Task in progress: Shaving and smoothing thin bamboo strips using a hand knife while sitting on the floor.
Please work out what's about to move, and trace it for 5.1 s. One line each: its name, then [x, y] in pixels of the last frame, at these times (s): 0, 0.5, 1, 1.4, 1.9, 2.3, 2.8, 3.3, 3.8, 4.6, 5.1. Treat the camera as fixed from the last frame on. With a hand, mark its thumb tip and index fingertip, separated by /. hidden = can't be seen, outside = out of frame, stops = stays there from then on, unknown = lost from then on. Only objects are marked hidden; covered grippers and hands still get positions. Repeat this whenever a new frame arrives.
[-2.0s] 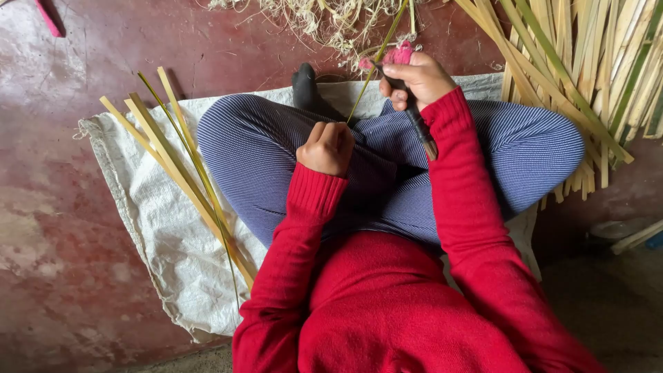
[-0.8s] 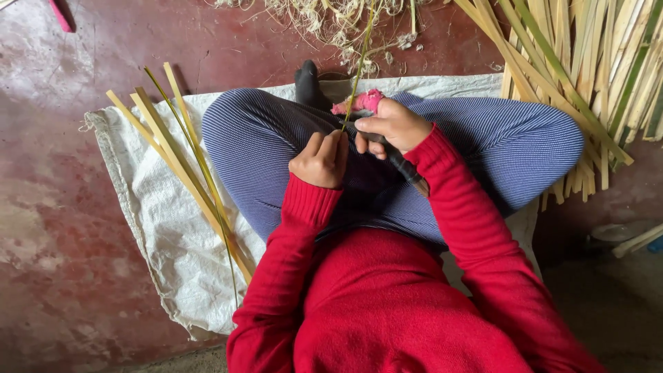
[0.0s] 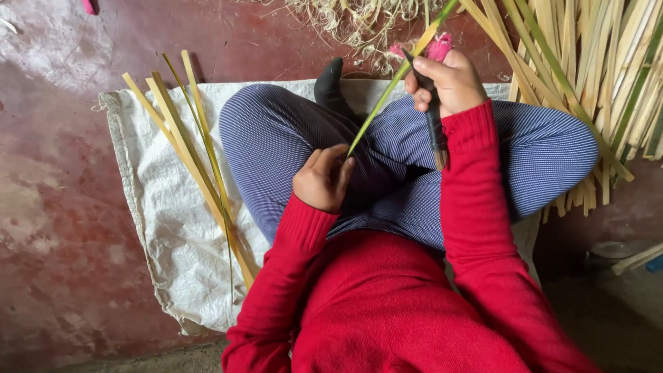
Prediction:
black-handled knife: [432, 112] [420, 125] [445, 111] [430, 126] [423, 140] [425, 163] [437, 204] [439, 164] [422, 169] [428, 159] [444, 139]
thin green-yellow bamboo strip: [406, 64] [391, 57] [380, 112] [399, 88] [398, 93] [406, 110] [435, 139] [432, 90] [388, 51] [391, 95] [406, 96]
left hand: [349, 161]/[342, 147] [347, 152]/[345, 134] [339, 185]/[337, 180] [357, 191]/[361, 179] [353, 187]/[352, 185] [366, 210]/[367, 197] [388, 229]/[396, 220] [384, 187]/[387, 183] [365, 149]/[365, 142] [359, 160]/[366, 142] [356, 189]/[362, 170]
right hand: [419, 60]/[419, 61] [397, 84]/[392, 81] [431, 61]/[434, 61] [415, 78]/[417, 80] [415, 89]/[417, 89] [420, 105]/[422, 124] [444, 154]/[439, 150] [436, 114]/[434, 102] [395, 130]/[376, 131] [394, 126]/[387, 130] [426, 97]/[412, 98]

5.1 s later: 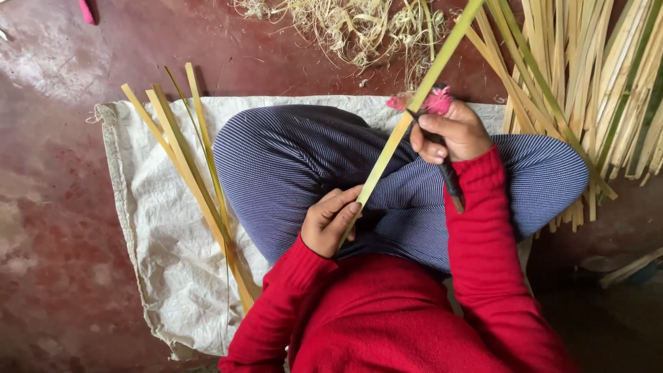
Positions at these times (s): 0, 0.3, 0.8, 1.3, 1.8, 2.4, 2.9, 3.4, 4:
black-handled knife: [442, 159] [415, 184] [436, 145] [479, 112] [431, 146] [429, 101] [441, 76] [416, 109] [431, 107]
thin green-yellow bamboo strip: [407, 116] [387, 98] [400, 101] [438, 80] [396, 83] [378, 69] [391, 28] [372, 46] [378, 61]
left hand: [356, 204]/[362, 186] [366, 178]/[358, 172] [361, 184]/[354, 183] [348, 171]/[337, 136] [380, 99]/[386, 88] [365, 78]/[377, 70] [355, 92]/[370, 85] [353, 74]/[363, 68] [354, 90]/[363, 81]
right hand: [425, 118]/[411, 119] [383, 153]/[364, 143] [414, 100]/[413, 106] [471, 56]/[476, 47] [402, 102]/[403, 125] [390, 66]/[383, 66] [411, 16]/[400, 14] [376, 72]/[366, 67] [385, 77]/[387, 93]

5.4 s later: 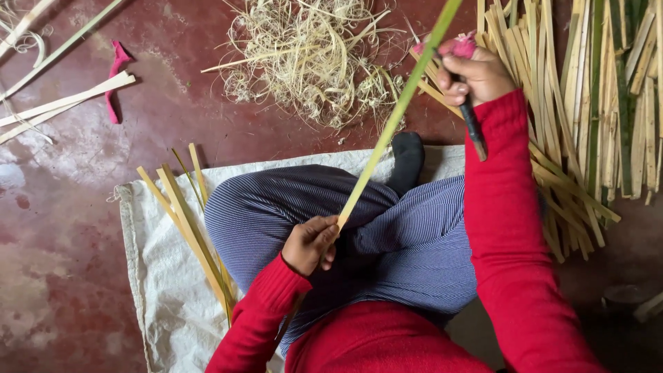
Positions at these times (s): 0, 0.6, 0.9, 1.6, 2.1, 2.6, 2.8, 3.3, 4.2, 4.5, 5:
black-handled knife: [463, 100] [389, 177] [397, 163] [397, 164] [396, 165] [413, 147] [416, 141] [420, 128] [407, 149] [414, 138] [402, 158]
thin green-yellow bamboo strip: [360, 184] [345, 149] [354, 145] [352, 149] [352, 150] [358, 159] [359, 163] [355, 186] [359, 159] [359, 164] [349, 175]
left hand: [336, 228]/[342, 222] [334, 169]/[336, 153] [341, 166]/[345, 150] [340, 168]/[343, 153] [342, 167]/[345, 152] [344, 181]/[348, 166] [344, 187]/[347, 171] [339, 222]/[345, 206] [358, 136]/[363, 130] [357, 149]/[362, 144] [353, 158]/[357, 155]
right hand: [448, 60]/[443, 51] [352, 164]/[362, 183] [362, 148]/[359, 155] [361, 144]/[360, 152] [359, 151]/[365, 158] [383, 116]/[386, 128] [389, 111]/[389, 121] [398, 96]/[392, 93] [375, 124]/[381, 130] [386, 106]/[390, 116] [372, 139]/[360, 140]

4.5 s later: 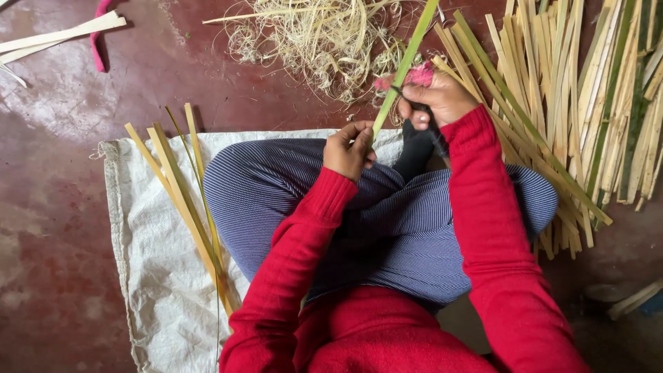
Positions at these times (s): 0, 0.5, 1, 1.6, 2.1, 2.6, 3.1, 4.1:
black-handled knife: [429, 122] [414, 143] [443, 115] [443, 103] [420, 134] [408, 142] [407, 142] [477, 90]
thin green-yellow bamboo strip: [368, 145] [356, 156] [355, 186] [44, 225] [343, 125] [372, 119] [362, 116] [340, 144]
left hand: [367, 129]/[372, 125] [362, 138]/[366, 136] [356, 175]/[366, 177] [17, 121]/[66, 154] [286, 167]/[279, 165] [374, 144]/[353, 113] [358, 127]/[358, 118] [336, 160]/[337, 150]
right hand: [402, 86]/[406, 97] [384, 120]/[371, 120] [428, 76]/[433, 80] [437, 54]/[438, 54] [399, 76]/[395, 105] [378, 103]/[385, 120] [384, 94]/[388, 94] [496, 43]/[512, 30]

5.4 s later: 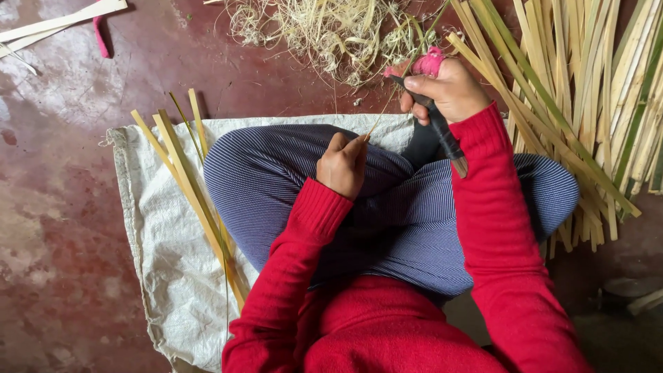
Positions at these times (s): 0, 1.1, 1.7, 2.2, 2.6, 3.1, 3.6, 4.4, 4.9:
black-handled knife: [434, 117] [398, 149] [403, 152] [407, 149] [426, 131] [476, 77] [442, 114] [424, 113] [432, 104]
thin green-yellow bamboo strip: [371, 131] [354, 111] [361, 111] [365, 110] [368, 118] [321, 109] [363, 127] [347, 144] [345, 149]
left hand: [361, 145]/[362, 135] [348, 123]/[354, 117] [358, 124]/[359, 125] [364, 120]/[355, 136] [363, 126]/[349, 154] [323, 107]/[334, 104] [358, 142]/[362, 144] [343, 163]/[341, 162] [341, 163]/[341, 162]
right hand: [409, 82]/[406, 81] [367, 116]/[367, 120] [366, 118]/[369, 124] [366, 115]/[379, 122] [398, 82]/[386, 77] [489, 29]/[483, 29] [433, 61]/[431, 54] [414, 60]/[414, 61] [434, 39]/[433, 35]

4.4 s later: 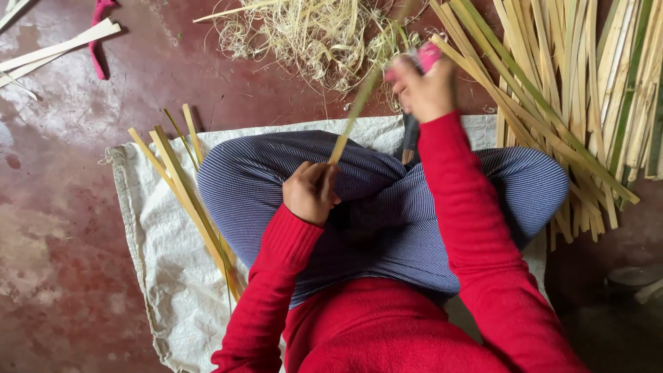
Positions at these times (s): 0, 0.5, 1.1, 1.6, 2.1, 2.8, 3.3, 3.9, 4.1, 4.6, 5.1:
black-handled knife: [412, 114] [419, 104] [407, 108] [410, 107] [415, 122] [410, 135] [392, 159] [401, 146] [396, 158] [417, 129] [428, 115]
thin green-yellow bamboo strip: [338, 150] [335, 156] [345, 151] [142, 111] [361, 139] [358, 133] [351, 118] [357, 123] [351, 122] [352, 153] [338, 193]
left hand: [334, 169]/[333, 168] [332, 169]/[332, 168] [347, 162]/[346, 163] [152, 112]/[123, 92] [338, 136]/[349, 120] [356, 144]/[365, 133] [350, 139]/[346, 120] [354, 142]/[356, 127] [346, 140]/[348, 126] [341, 171]/[341, 152] [321, 225]/[321, 200]
right hand: [398, 63]/[398, 64] [416, 40]/[415, 36] [394, 67]/[397, 61] [406, 67]/[407, 47] [404, 72]/[405, 68] [398, 92]/[388, 86] [359, 130]/[356, 121] [370, 115]/[371, 120] [359, 130]/[361, 131] [391, 94]/[392, 94] [409, 74]/[410, 70]

